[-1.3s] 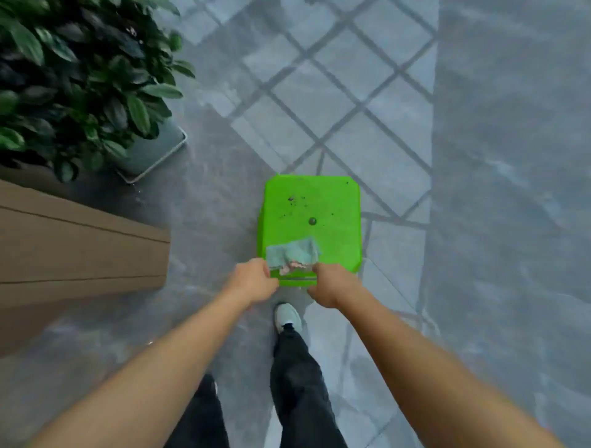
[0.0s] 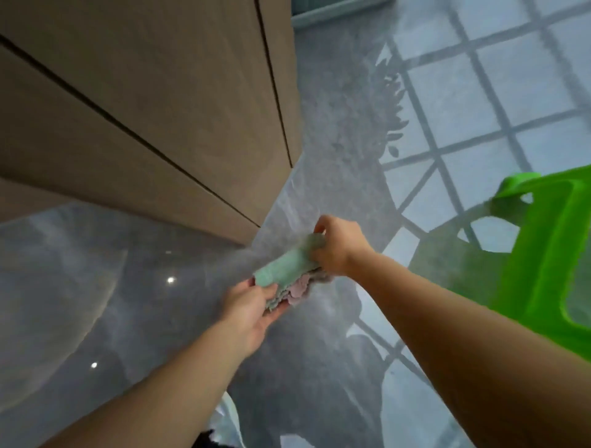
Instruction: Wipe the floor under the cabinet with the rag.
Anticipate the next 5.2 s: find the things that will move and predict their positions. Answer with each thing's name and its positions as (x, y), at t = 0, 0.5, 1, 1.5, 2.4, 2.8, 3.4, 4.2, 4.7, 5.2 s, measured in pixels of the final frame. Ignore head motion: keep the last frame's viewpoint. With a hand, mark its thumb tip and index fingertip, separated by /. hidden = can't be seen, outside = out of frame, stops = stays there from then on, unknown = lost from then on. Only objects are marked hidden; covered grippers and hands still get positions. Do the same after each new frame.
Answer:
green and pink rag: (290, 272) (282, 218) (263, 247) (270, 227) (320, 160) (250, 279) (132, 224) (154, 228) (182, 245) (187, 243)
left hand: (280, 289)/(282, 274) (265, 288)/(204, 263) (270, 291)/(202, 262) (268, 290)/(202, 263) (269, 289)/(204, 262) (227, 328)/(170, 299) (234, 339)/(174, 299) (234, 336)/(169, 301) (232, 331)/(163, 299) (211, 312)/(178, 298)
right hand: (317, 250)/(321, 232) (267, 228)/(286, 190) (251, 261)/(265, 225) (261, 241)/(277, 207) (315, 165)/(334, 140) (248, 294)/(248, 257) (133, 236)/(127, 204) (144, 261)/(137, 223) (179, 284)/(173, 242) (181, 277)/(172, 241)

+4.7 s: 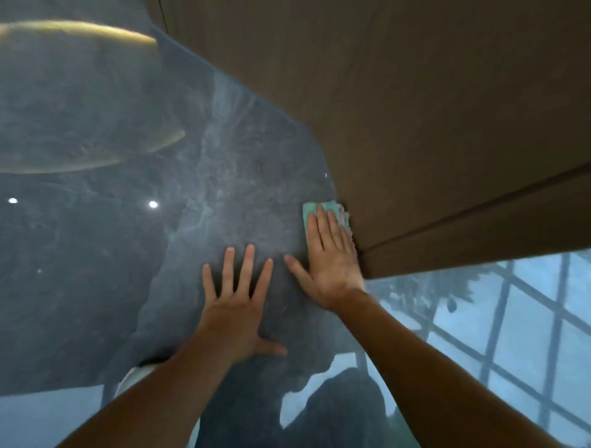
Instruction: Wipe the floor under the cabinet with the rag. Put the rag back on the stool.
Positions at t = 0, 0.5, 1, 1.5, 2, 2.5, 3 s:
green and pink rag: (326, 224) (328, 227) (504, 285) (447, 292) (340, 346) hidden hidden
left hand: (290, 346)/(265, 251) (288, 306)/(266, 261) (333, 316)/(284, 286) (329, 314)/(285, 285) (317, 319)/(284, 303) unknown
right hand: (289, 252)/(315, 213) (293, 248)/(314, 211) (483, 288)/(499, 266) (444, 304)/(444, 273) (351, 341)/(347, 333) unknown

